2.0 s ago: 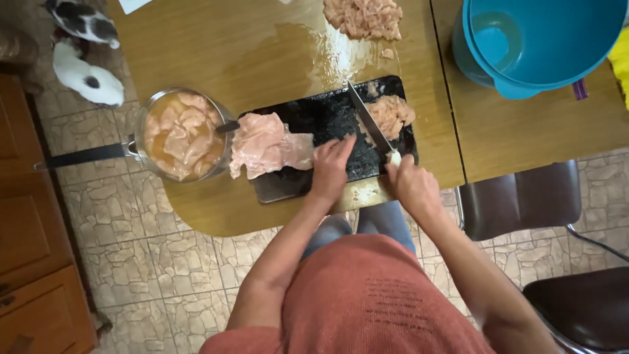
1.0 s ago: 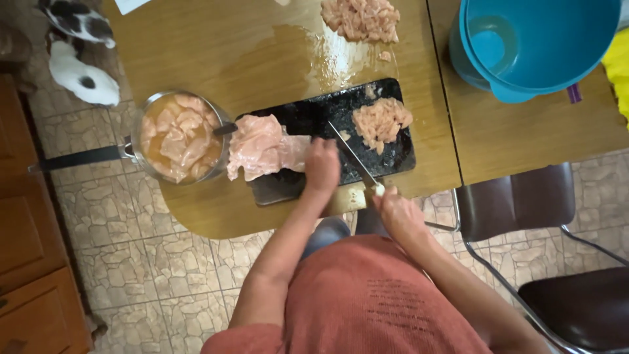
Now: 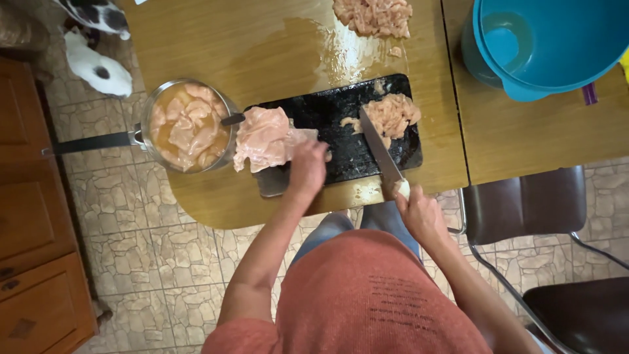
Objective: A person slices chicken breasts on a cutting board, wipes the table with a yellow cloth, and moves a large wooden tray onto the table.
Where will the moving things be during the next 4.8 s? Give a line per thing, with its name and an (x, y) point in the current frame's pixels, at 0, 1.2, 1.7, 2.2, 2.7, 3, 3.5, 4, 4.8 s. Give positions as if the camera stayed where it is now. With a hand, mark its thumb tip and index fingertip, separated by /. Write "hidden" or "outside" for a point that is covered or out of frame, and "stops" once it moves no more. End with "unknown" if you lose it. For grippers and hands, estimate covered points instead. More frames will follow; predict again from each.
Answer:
white-handled kitchen knife: (385, 161) (424, 148) (403, 138) (396, 85) (396, 2) (396, 15) (430, 73) (438, 94) (445, 98)
small batch of diced chicken: (391, 116) (396, 116) (393, 101) (383, 68) outside hidden hidden hidden hidden
left hand: (325, 152)/(330, 148) (380, 117)/(372, 102) (390, 95)/(384, 83) (366, 53)/(363, 51) outside outside (392, 98)/(398, 72) (388, 116)/(392, 115) (387, 75)/(378, 65)
right hand: (394, 195)/(412, 202) (420, 180)/(436, 191) (403, 165)/(417, 174) (403, 118)/(420, 128) (405, 41)/(422, 48) (406, 50)/(421, 61) (437, 107)/(450, 119) (437, 131)/(452, 139) (447, 134)/(458, 140)

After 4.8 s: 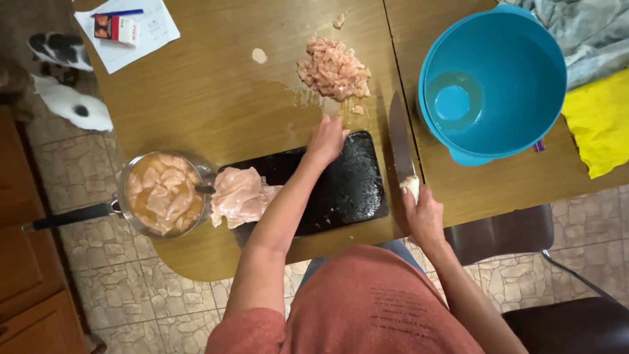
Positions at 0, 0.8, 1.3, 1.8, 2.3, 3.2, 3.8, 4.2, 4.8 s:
white-handled kitchen knife: (403, 157) (403, 156) (404, 157) (405, 163) (400, 178) (382, 182) (393, 184) (399, 179) (403, 171)
left hand: (349, 134)/(341, 123) (360, 110)/(361, 110) (357, 132)/(365, 121) (368, 139)/(363, 137) (358, 144)/(356, 133) (356, 157)/(353, 146) (326, 92)/(328, 83) (358, 71)/(352, 61) (333, 28)/(337, 26)
right hand: (405, 192)/(417, 196) (405, 186)/(416, 191) (403, 187)/(415, 194) (406, 194)/(417, 200) (409, 203)/(419, 215) (396, 204)/(401, 222) (407, 209)/(409, 226) (410, 202)/(413, 221) (416, 195)/(418, 213)

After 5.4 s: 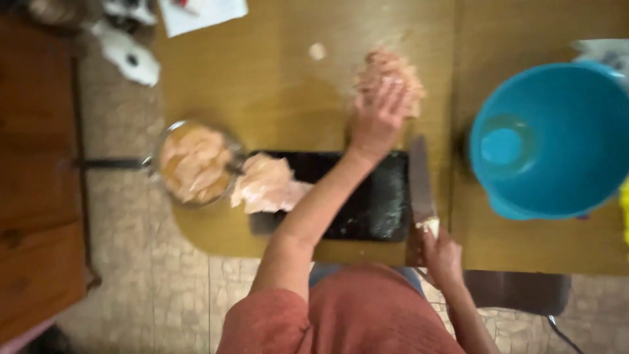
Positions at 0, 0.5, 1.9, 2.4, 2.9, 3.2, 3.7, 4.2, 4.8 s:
white-handled kitchen knife: (423, 199) (414, 213) (423, 145) (411, 128) (409, 110) (414, 134) (425, 139) (433, 122) (385, 156)
large pile of diced chicken: (389, 85) (373, 92) (388, 88) (393, 78) (385, 61) (383, 62) (384, 52) (398, 12) (386, 45)
left hand: (399, 109)/(408, 92) (281, 230)/(253, 210) (392, 127)/(364, 84) (395, 110)/(374, 73) (386, 98)/(366, 55) (389, 113)/(354, 66) (400, 83)/(368, 40) (400, 46)/outside (296, 185)/(271, 169)
right hand: (423, 230)/(429, 239) (406, 242)/(417, 255) (414, 173)/(427, 183) (398, 152)/(403, 167) (400, 139)/(410, 148) (415, 162)/(418, 176) (422, 169)/(431, 178) (429, 157)/(438, 164) (391, 189)/(403, 195)

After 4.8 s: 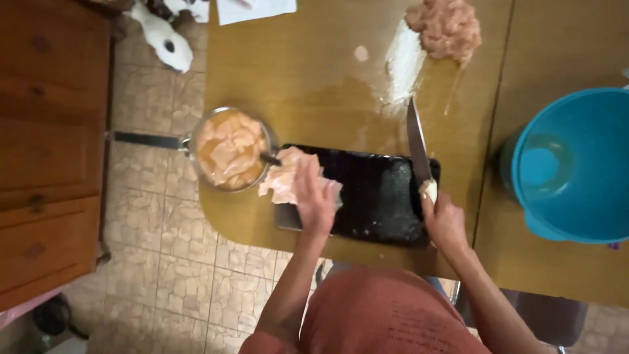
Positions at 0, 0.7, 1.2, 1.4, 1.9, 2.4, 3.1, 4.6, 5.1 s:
white-handled kitchen knife: (421, 162) (375, 216) (434, 224) (432, 223) (446, 189) (449, 164) (436, 132) (481, 190) (483, 198)
black cutting board: (358, 195) (358, 195) (358, 195) (351, 193) (364, 168) (377, 148) (372, 108) (360, 77) (348, 60)
raw chicken fillets: (295, 178) (301, 178) (296, 64) stops
left hand: (333, 180)/(313, 161) (293, 193)/(266, 185) (301, 222)/(266, 198) (302, 232)/(267, 195) (314, 225)/(283, 188) (327, 200)/(296, 160) (333, 154)/(293, 119) (390, 132)/(364, 91) (399, 102)/(365, 68)
right hand: (424, 195)/(434, 203) (374, 254)/(389, 258) (420, 255)/(430, 264) (418, 253)/(426, 262) (433, 217)/(445, 222) (439, 195)/(454, 197) (430, 165)/(440, 169) (473, 215)/(498, 221) outside

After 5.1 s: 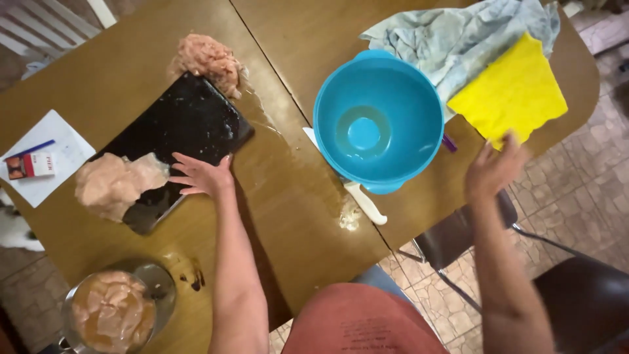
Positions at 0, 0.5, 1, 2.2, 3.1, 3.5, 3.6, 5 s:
black cutting board: (169, 152) (179, 148) (179, 148) (179, 148) (175, 148) (180, 149) (185, 151) (206, 180)
yellow cloth: (511, 91) hidden hidden (294, 234) (269, 160) (272, 156) (274, 154) (288, 168)
raw chicken fillets: (116, 184) (116, 184) (116, 184) (116, 184) (116, 184) (116, 184) (116, 184) (171, 226)
left hand: (228, 157)/(174, 157) (203, 194)/(145, 199) (84, 342)/outside outside (142, 224)/(116, 237) (147, 224)/(126, 241) (157, 227)/(136, 243) (127, 258)/(104, 235)

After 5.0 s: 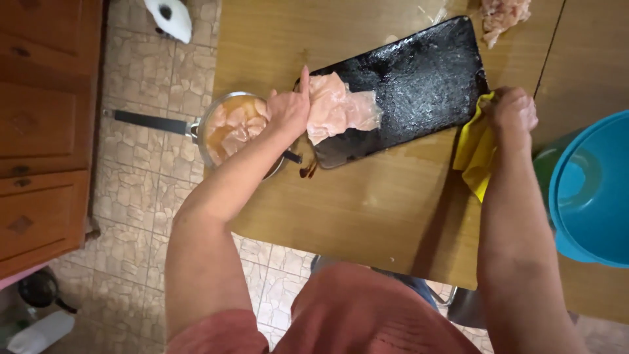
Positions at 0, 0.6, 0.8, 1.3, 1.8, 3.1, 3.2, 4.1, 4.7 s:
black cutting board: (393, 92) (393, 90) (393, 91) (396, 90) (402, 89) (392, 96) (388, 104) (379, 151) (379, 148)
yellow cloth: (476, 146) (475, 145) (475, 147) (481, 150) (495, 153) (424, 95) (420, 106) (415, 149) (461, 234)
steel saucepan of marinating chicken: (241, 134) (241, 134) (241, 134) (241, 134) (241, 134) (245, 151) (243, 153) (239, 129) (239, 116)
left hand: (300, 104)/(302, 68) (301, 109)/(303, 72) (308, 100)/(313, 90) (382, 145)/(400, 110) (189, 154)/(185, 118) (204, 195)/(187, 191) (198, 191)/(189, 192) (183, 167)/(186, 168) (179, 148)/(183, 149)
right hand: (480, 101)/(493, 90) (480, 101)/(491, 90) (481, 102)/(491, 91) (483, 104)/(495, 91) (487, 99)/(494, 73) (368, 76)/(348, 56) (363, 94)/(344, 62) (348, 131)/(337, 113) (426, 202)/(465, 159)

